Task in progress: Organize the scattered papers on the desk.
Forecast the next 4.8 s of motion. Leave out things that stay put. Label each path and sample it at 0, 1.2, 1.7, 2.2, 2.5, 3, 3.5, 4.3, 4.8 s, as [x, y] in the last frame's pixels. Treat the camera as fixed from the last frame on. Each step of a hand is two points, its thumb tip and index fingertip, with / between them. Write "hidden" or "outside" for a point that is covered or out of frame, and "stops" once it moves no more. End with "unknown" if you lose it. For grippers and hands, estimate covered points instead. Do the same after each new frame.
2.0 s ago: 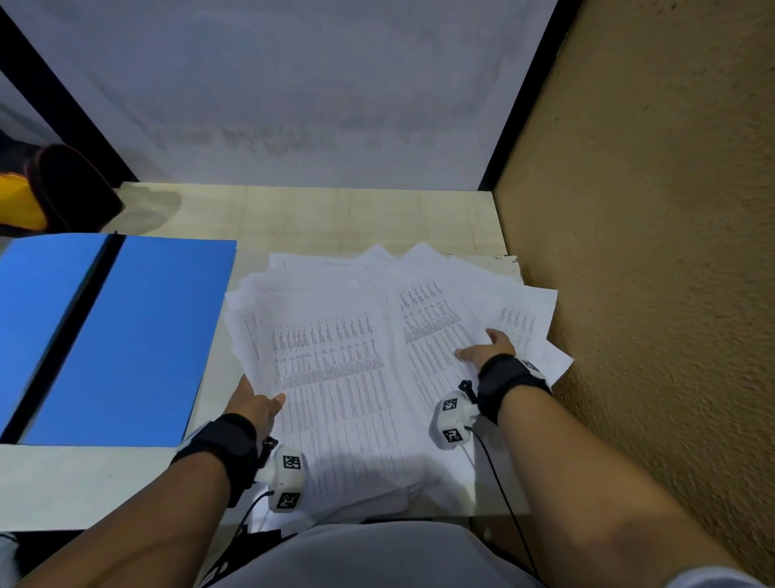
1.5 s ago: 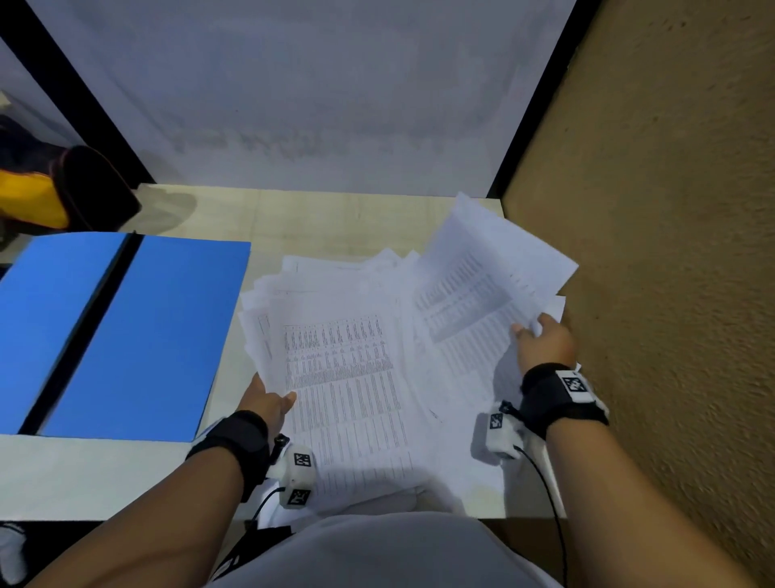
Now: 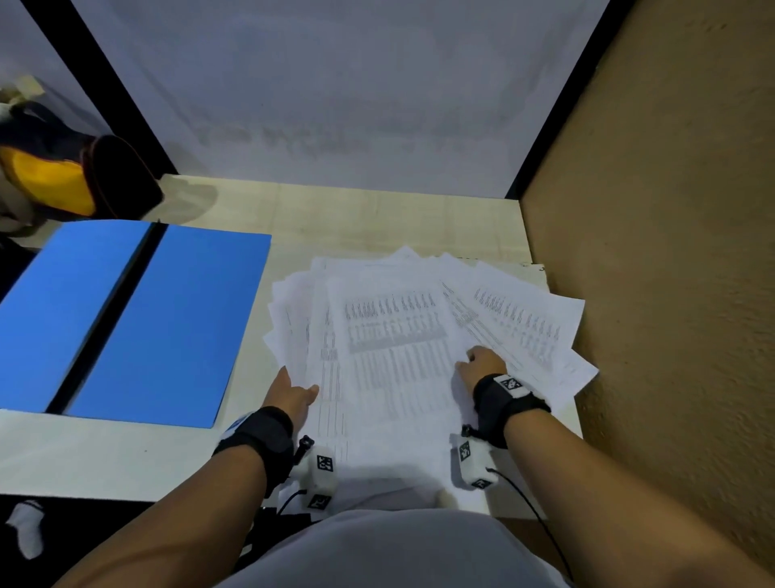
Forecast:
stack of white printed papers: [394, 370] [369, 360] [378, 359] [392, 371] [385, 374] [388, 369] [386, 375] [392, 375] [397, 377]
left hand: [316, 384]/[296, 366] [306, 380]/[281, 362] [320, 377]/[294, 358] [323, 386]/[291, 370] [323, 384]/[284, 370] [320, 360]/[291, 368] [324, 386]/[285, 372] [323, 394]/[294, 376] [324, 395]/[295, 374]
right hand: [462, 361]/[467, 353] [502, 371]/[523, 359] [523, 367]/[535, 377] [536, 392]/[566, 384] [586, 320]/[581, 324] [456, 362]/[446, 351] [492, 391]/[549, 395] [549, 378]/[542, 381] [657, 234]/[663, 220]

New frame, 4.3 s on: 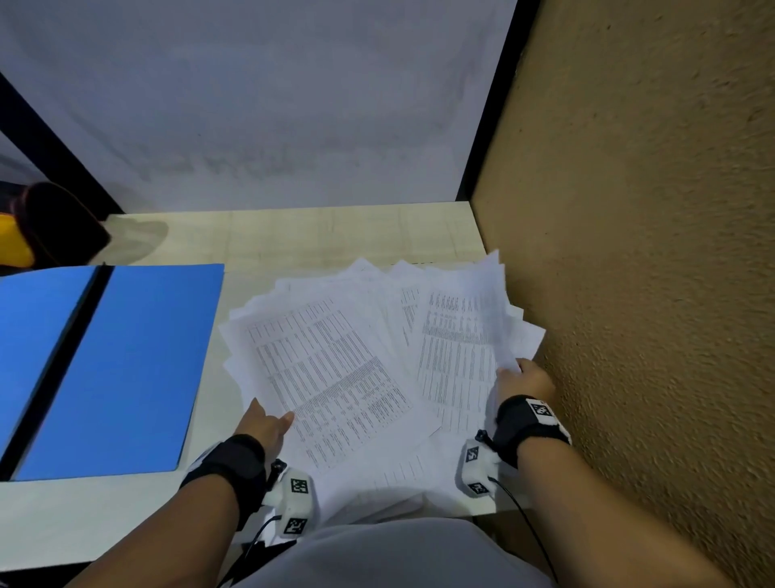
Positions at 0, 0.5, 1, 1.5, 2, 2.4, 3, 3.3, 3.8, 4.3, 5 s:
stack of white printed papers: [357, 388] [353, 390] [356, 371] [359, 377] [355, 388] [338, 388] [338, 391] [339, 392] [343, 391] [352, 388] [351, 392]
left hand: [291, 418]/[260, 403] [291, 418]/[262, 401] [286, 395]/[262, 395] [286, 385]/[260, 396] [296, 408]/[276, 382] [264, 416]/[245, 397] [268, 419]/[243, 399] [271, 417]/[244, 399] [286, 410]/[257, 397] [291, 396]/[270, 381] [292, 405]/[259, 392]
right hand: [508, 369]/[502, 372] [558, 223]/[561, 209] [417, 299]/[408, 286] [420, 339]/[429, 337] [409, 368]/[433, 343] [422, 379]/[459, 363] [416, 364]/[421, 368] [400, 399]/[411, 381] [503, 266]/[513, 252] [389, 387]/[405, 370] [414, 361]/[417, 359]

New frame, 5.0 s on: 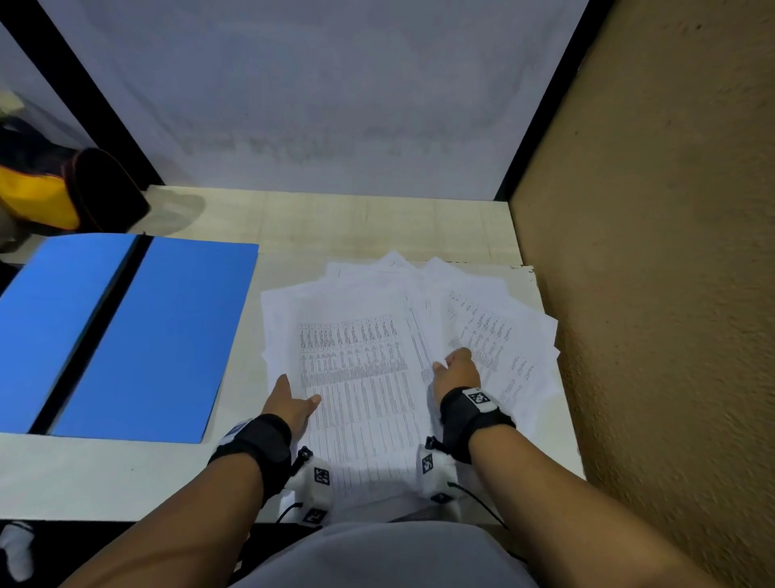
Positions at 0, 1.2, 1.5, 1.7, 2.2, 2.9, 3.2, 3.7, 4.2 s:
left hand: [316, 392]/[284, 375] [327, 407]/[292, 371] [323, 403]/[286, 371] [325, 408]/[308, 383] [327, 402]/[294, 376] [309, 360]/[300, 378] [318, 399]/[292, 383] [296, 409]/[282, 379] [296, 406]/[280, 379]
right hand: [442, 362]/[446, 360] [485, 384]/[505, 375] [494, 377]/[512, 383] [487, 383]/[505, 389] [568, 336]/[570, 341] [447, 353]/[449, 354] [441, 362]/[448, 346] [447, 365]/[499, 357] [487, 343]/[493, 338]

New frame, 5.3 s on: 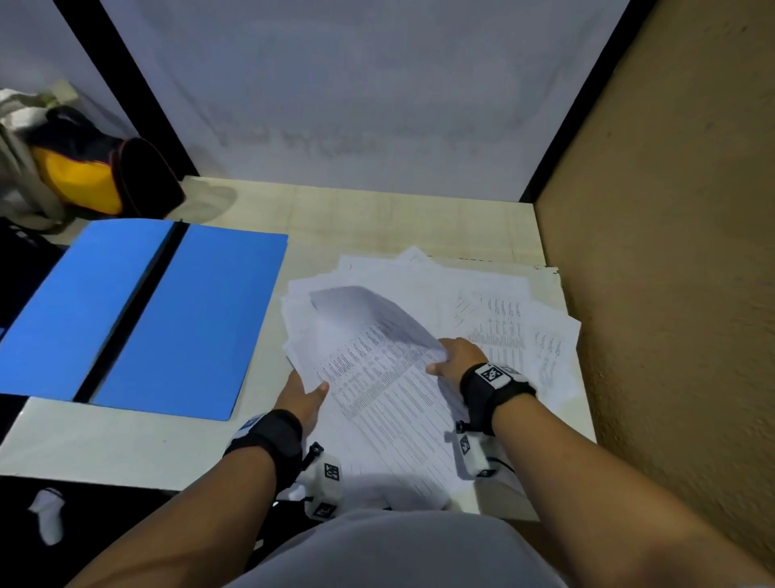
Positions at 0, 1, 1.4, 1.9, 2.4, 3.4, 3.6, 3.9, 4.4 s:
stack of white printed papers: [394, 386] [397, 375] [391, 379] [396, 377] [402, 376] [413, 376] [411, 359] [405, 371] [405, 373]
left hand: [325, 381]/[307, 369] [335, 381]/[319, 365] [327, 401]/[309, 362] [333, 394]/[305, 361] [334, 394]/[304, 362] [338, 383]/[303, 332] [318, 350]/[319, 359] [332, 371]/[324, 376] [330, 375]/[324, 384]
right hand: [426, 370]/[438, 355] [454, 379]/[453, 349] [495, 370]/[535, 359] [506, 390]/[557, 387] [518, 383]/[525, 372] [579, 280]/[590, 270] [483, 352]/[489, 333] [461, 380]/[466, 367] [495, 368]/[505, 370]

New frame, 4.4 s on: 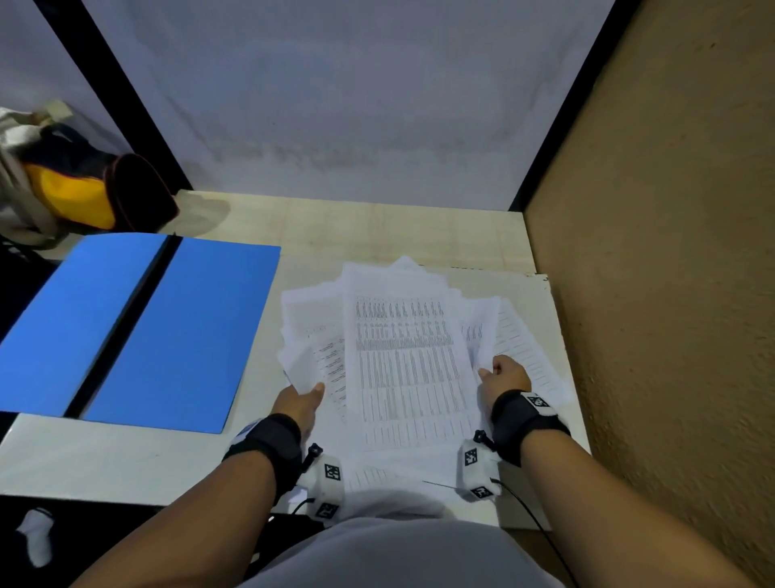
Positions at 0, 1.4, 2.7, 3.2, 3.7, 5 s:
left hand: [323, 385]/[317, 394] [344, 393]/[321, 402] [337, 391]/[332, 398] [332, 406]/[324, 395] [345, 379]/[338, 383] [340, 400]/[305, 381]
right hand: [487, 375]/[497, 377] [528, 350]/[507, 361] [508, 315]/[502, 321] [615, 243]/[629, 227] [436, 304]/[450, 292] [451, 398]/[452, 395]

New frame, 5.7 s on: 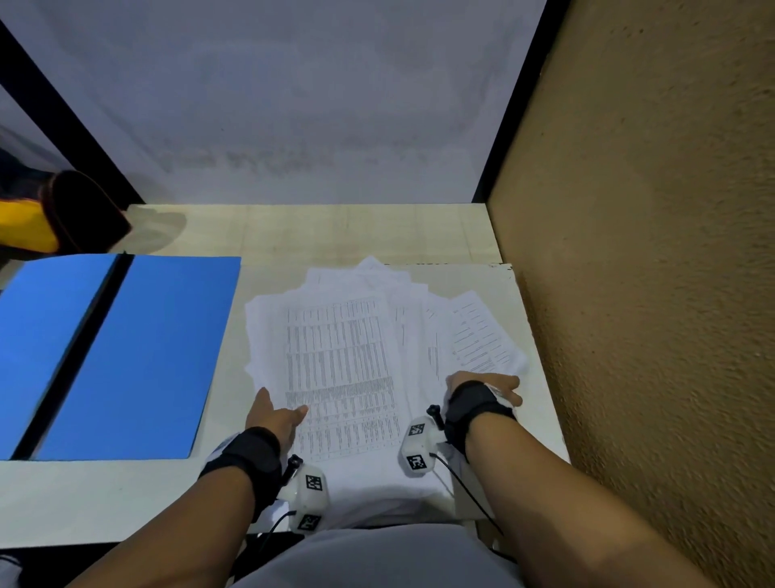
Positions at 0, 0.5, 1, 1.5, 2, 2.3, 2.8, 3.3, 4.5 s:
left hand: [306, 405]/[267, 388] [314, 403]/[281, 380] [299, 414]/[283, 381] [305, 401]/[291, 384] [274, 364]/[289, 368] [300, 394]/[304, 391] [304, 374]/[290, 363] [293, 382]/[278, 376] [307, 409]/[291, 386]

